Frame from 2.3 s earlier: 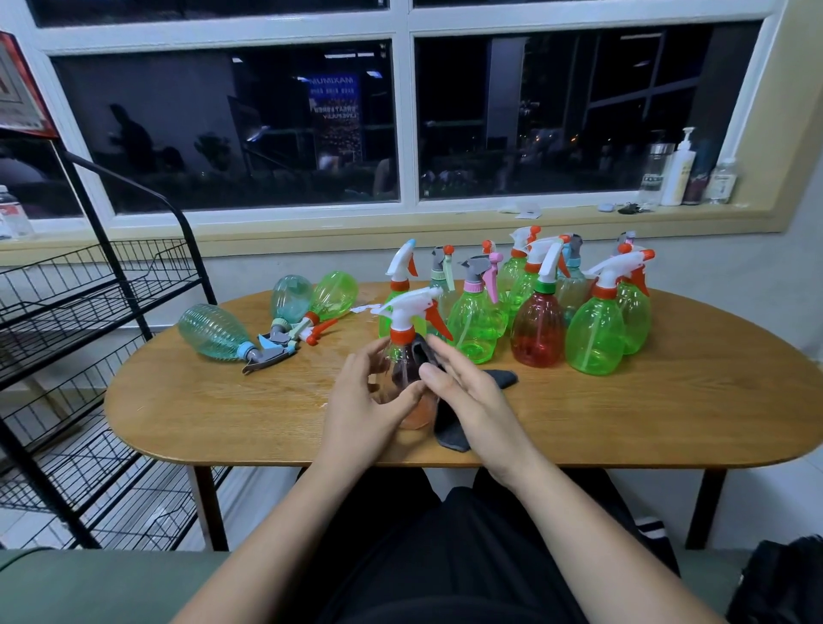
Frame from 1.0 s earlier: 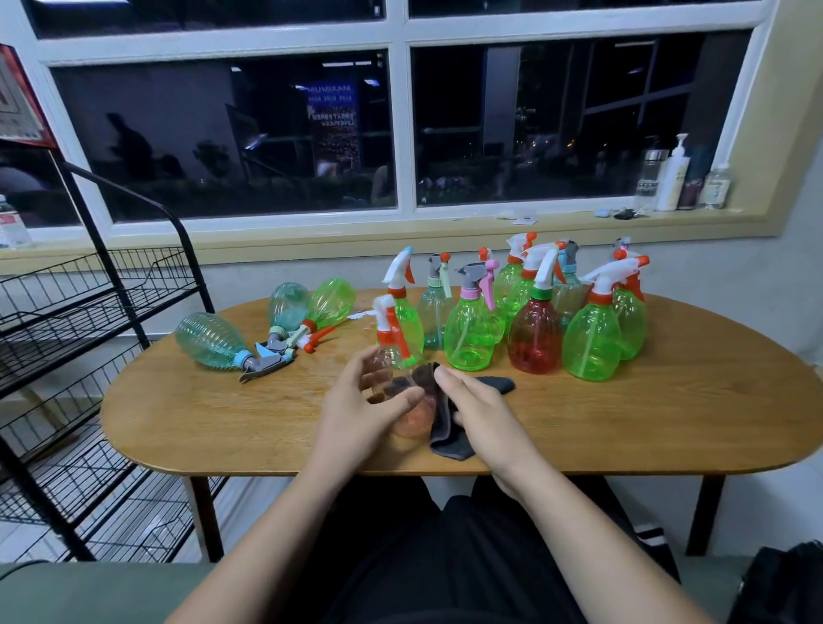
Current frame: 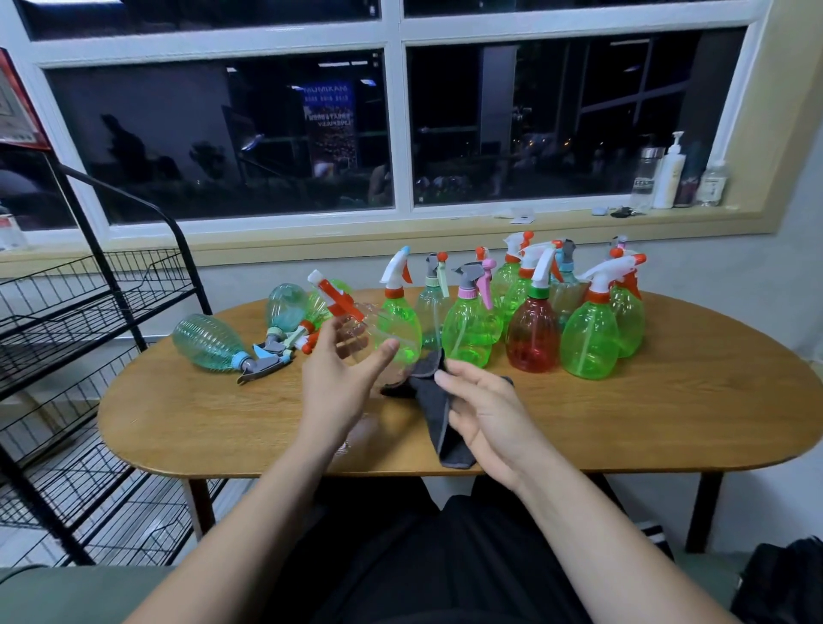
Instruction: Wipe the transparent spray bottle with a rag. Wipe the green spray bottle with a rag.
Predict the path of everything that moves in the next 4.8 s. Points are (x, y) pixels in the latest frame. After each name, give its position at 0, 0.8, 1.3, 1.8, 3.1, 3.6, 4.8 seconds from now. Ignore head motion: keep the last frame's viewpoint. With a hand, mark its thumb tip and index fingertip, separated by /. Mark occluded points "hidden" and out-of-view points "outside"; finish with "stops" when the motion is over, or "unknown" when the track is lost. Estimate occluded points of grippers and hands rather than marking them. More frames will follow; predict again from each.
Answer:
clear pinkish spray bottle with white and orange trigger: (370, 342) (385, 334) (393, 335) stops
dark gray rag: (435, 407) (434, 395) (434, 393) (430, 394) (431, 395) (417, 403) (445, 392)
ribbed teal spray bottle with blue trigger: (211, 345) (211, 345) (211, 345) (204, 341) (319, 370) stops
left hand: (399, 341)/(362, 315) (409, 344)/(371, 302) (382, 336)/(361, 309) (269, 360)/(269, 354) (339, 358)/(315, 325) (344, 360)/(308, 331) (345, 362)/(311, 333)
right hand: (438, 374)/(424, 363) (406, 425)/(406, 388) (409, 431)/(405, 393) (410, 430)/(404, 392) (408, 438)/(401, 396) (429, 398)/(407, 391) (374, 426)/(387, 379)

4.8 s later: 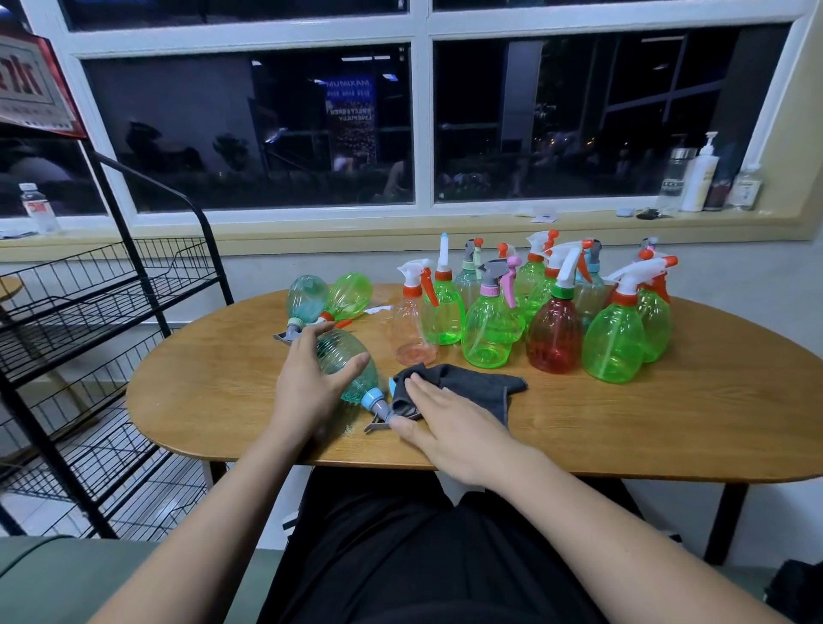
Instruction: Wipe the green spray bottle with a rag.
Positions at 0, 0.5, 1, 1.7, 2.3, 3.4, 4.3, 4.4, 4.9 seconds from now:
dark gray rag: (465, 389) (449, 381) (426, 384) (447, 410) (448, 392) (453, 391) (445, 381) (442, 380) (480, 374)
left hand: (366, 354)/(333, 324) (366, 354)/(331, 324) (363, 355)/(329, 325) (361, 356)/(326, 312) (354, 346)/(320, 323) (362, 355)/(327, 326) (363, 391)/(374, 340) (360, 401)/(378, 345) (353, 385)/(353, 335)
right hand: (394, 418)/(407, 373) (394, 398)/(397, 378) (441, 370)/(428, 378) (428, 381)/(425, 373) (406, 430)/(379, 394) (375, 434)/(383, 375) (440, 404)/(436, 402) (447, 389)/(444, 400) (498, 333)/(480, 337)

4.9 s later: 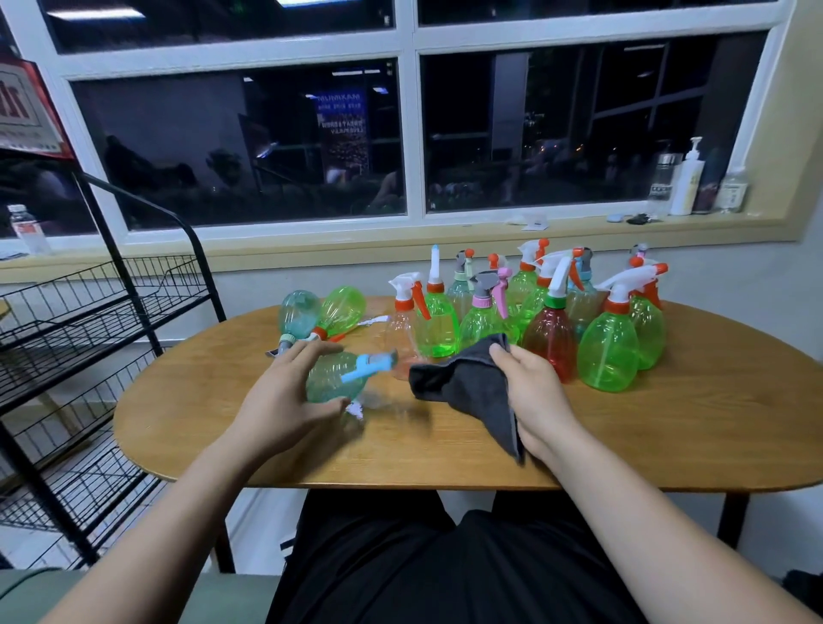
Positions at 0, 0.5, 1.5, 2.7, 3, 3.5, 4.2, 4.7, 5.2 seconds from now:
dark gray rag: (475, 387) (447, 381) (408, 305) (461, 381) (457, 382) (456, 372) (434, 406) (422, 354) (426, 367)
ribbed teal spray bottle with blue trigger: (332, 377) (402, 395) (413, 394) (400, 397) (395, 398) (394, 400) (398, 400) stops
left hand: (345, 403)/(344, 352) (404, 389)/(396, 364) (415, 390)/(410, 363) (388, 392)/(378, 341) (402, 387)/(369, 336) (411, 393)/(382, 350) (397, 381)/(386, 354) (408, 389)/(392, 358) (407, 386)/(394, 356)
right hand: (491, 346)/(473, 350) (443, 356)/(433, 341) (428, 321)/(404, 299) (478, 354)/(463, 343) (473, 349)/(460, 331) (475, 337)/(457, 323) (433, 378)/(429, 397) (411, 368)/(430, 388) (408, 379)/(412, 381)

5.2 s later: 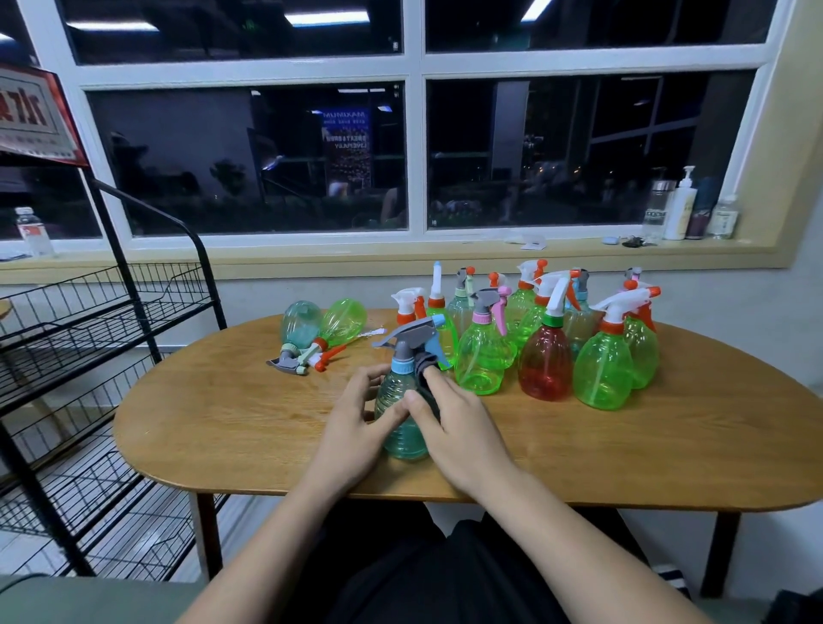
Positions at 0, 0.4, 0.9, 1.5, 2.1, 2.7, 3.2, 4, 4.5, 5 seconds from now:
dark gray rag: (427, 380) (440, 415) (437, 409) (454, 399) (444, 376) (435, 380) (433, 373) (442, 393) (433, 377) (435, 377)
left hand: (409, 398)/(396, 368) (409, 399)/(398, 366) (405, 398)/(393, 357) (418, 415)/(399, 359) (413, 413)/(402, 368) (422, 412)/(403, 360) (412, 412)/(407, 366) (421, 415)/(399, 364) (412, 415)/(397, 380) (412, 414)/(399, 371)
right hand: (410, 390)/(413, 393) (419, 394)/(427, 418) (418, 386)/(412, 389) (409, 392)/(416, 374) (406, 401)/(421, 374) (421, 392)/(423, 370) (418, 405)/(427, 370) (414, 398)/(414, 397) (409, 411)/(429, 367) (412, 409)/(433, 366)

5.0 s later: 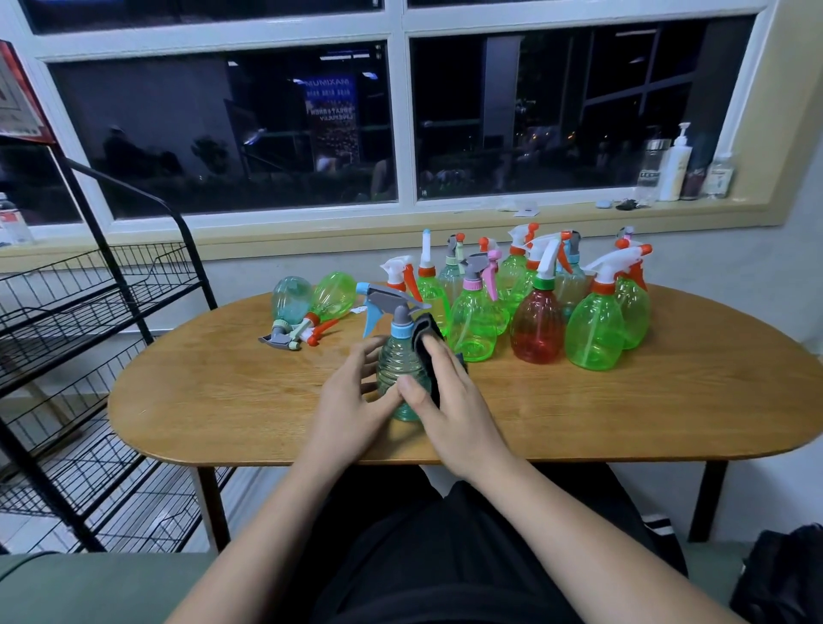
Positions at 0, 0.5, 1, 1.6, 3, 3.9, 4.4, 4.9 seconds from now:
dark gray rag: (426, 344) (424, 351) (432, 360) (429, 359) (428, 349) (431, 394) (439, 409) (438, 411)
ribbed teal spray bottle with blue trigger: (403, 377) (397, 379) (398, 379) (396, 377) (400, 375) (384, 364) (405, 339) (406, 342)
left hand: (405, 381)/(390, 340) (414, 384)/(391, 337) (412, 384)/(386, 331) (408, 380)/(387, 337) (415, 386)/(393, 332) (406, 374)/(370, 335) (430, 349)/(378, 316) (430, 351)/(384, 322)
right hand: (403, 376)/(424, 333) (399, 374)/(409, 344) (406, 365)/(409, 351) (394, 374)/(407, 352) (401, 374)/(413, 339) (426, 357)/(421, 346) (442, 340)/(424, 343) (449, 342)/(424, 345)

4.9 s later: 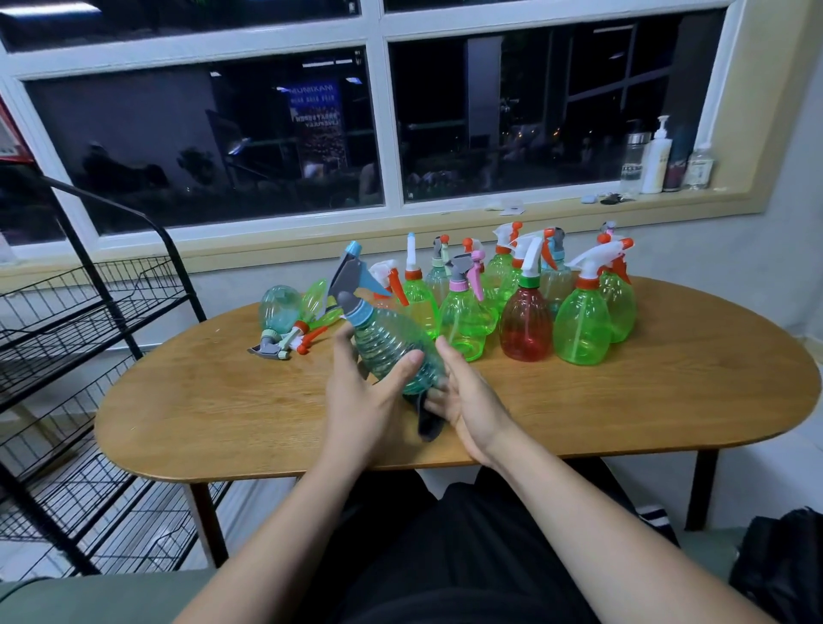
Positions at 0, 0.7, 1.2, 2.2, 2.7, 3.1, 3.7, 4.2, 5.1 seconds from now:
dark gray rag: (428, 414) (412, 389) (411, 389) (408, 391) (407, 392) (407, 390) (414, 394) (420, 366) (432, 376)
ribbed teal spray bottle with blue trigger: (391, 347) (375, 337) (389, 330) stops
smooth teal spray bottle with pale green trigger: (280, 310) (280, 310) (280, 310) (279, 310) (252, 323) (258, 349) (313, 372) (347, 379) (346, 379)
left hand: (417, 355)/(369, 328) (401, 346)/(363, 312) (406, 355)/(375, 304) (291, 354)/(275, 342) (295, 366)/(271, 365) (345, 394)/(311, 393) (320, 359)/(310, 338) (363, 370)/(336, 341) (366, 370)/(339, 341)
right hand: (436, 344)/(411, 349) (419, 394)/(413, 370) (418, 395)/(410, 369) (417, 396)/(410, 368) (418, 397)/(411, 370) (419, 395)/(412, 366) (429, 378)/(418, 372) (436, 362)/(425, 356) (384, 410)/(391, 366)

